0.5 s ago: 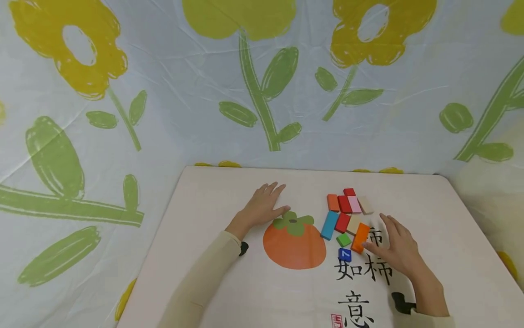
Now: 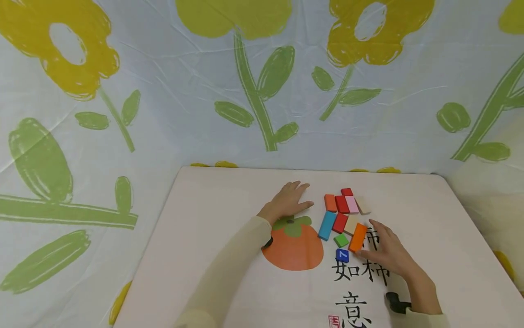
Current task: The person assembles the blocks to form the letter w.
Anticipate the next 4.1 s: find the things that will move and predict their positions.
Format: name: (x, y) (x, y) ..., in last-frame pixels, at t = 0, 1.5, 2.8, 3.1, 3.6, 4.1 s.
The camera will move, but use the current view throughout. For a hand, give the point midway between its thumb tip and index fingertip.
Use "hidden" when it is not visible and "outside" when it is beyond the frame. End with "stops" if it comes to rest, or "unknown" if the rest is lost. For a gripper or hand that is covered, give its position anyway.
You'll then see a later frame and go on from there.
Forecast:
short coral-orange block: (330, 202) (331, 203) (302, 199) (288, 200) (258, 200) (226, 202)
long orange block: (358, 238) (359, 239) (344, 228) (329, 224) (304, 218) (281, 216)
left hand: (313, 194) (331, 203) (302, 200) (288, 201) (258, 201) (225, 204)
right hand: (365, 237) (363, 243) (347, 231) (333, 227) (309, 220) (285, 216)

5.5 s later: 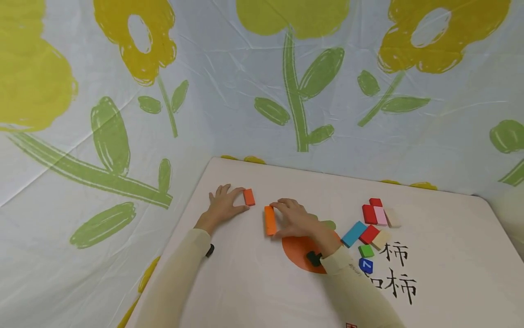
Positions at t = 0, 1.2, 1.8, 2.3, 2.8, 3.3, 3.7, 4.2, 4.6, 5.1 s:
long orange block: (270, 220) (256, 220) stops
right hand: (272, 222) (260, 222) (259, 220) (258, 220) (258, 220) (259, 220) (259, 220) (268, 215) (287, 213) (318, 215)

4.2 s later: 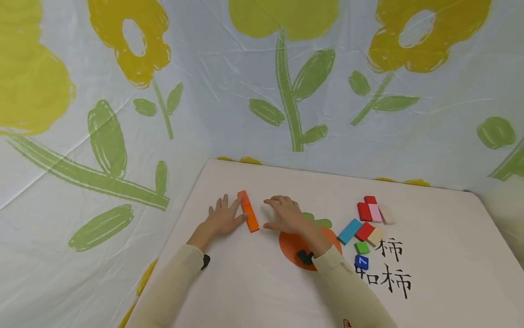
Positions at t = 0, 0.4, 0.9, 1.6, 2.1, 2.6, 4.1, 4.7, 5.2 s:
small green block: (362, 248) (362, 248) (362, 248) (362, 248) (362, 248) (362, 248) (353, 240) (323, 232) (299, 228)
right hand: (265, 215) (283, 212) (314, 213) (362, 227) (373, 244) (371, 249) (356, 243) (326, 235) (302, 230)

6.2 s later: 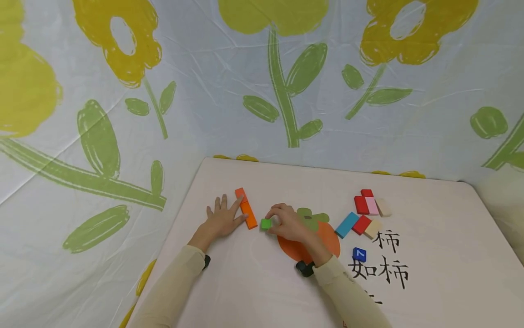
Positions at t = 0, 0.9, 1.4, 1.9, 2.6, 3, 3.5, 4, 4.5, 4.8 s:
right hand: (268, 228) (263, 234) (263, 235) (263, 234) (263, 234) (264, 232) (284, 228) (309, 227) (341, 220) (360, 220)

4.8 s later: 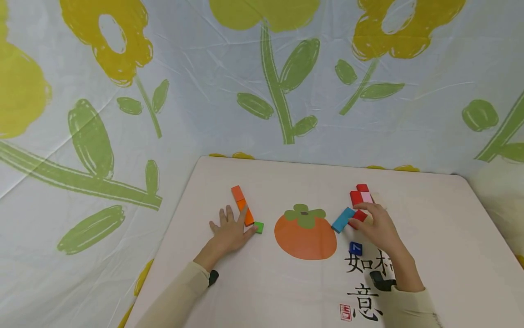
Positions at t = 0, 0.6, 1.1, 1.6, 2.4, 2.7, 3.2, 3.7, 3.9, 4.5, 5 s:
red rectangular block: (359, 216) (359, 216) (357, 218) (357, 218) (358, 217) (357, 215) (336, 207) (311, 204) (301, 204) (278, 210) (273, 217)
right hand: (355, 214) (364, 216) (362, 222) (361, 222) (363, 220) (361, 218) (341, 210) (315, 208) (304, 208) (281, 213) (276, 220)

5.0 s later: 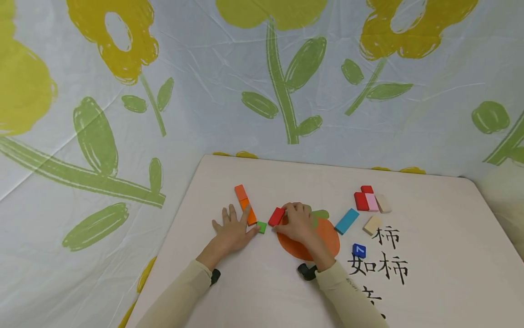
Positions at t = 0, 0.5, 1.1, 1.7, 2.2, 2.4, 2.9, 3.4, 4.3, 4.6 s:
right hand: (279, 220) (278, 221) (278, 222) (278, 221) (278, 222) (278, 222) (289, 218) (328, 213) (370, 196) (367, 199)

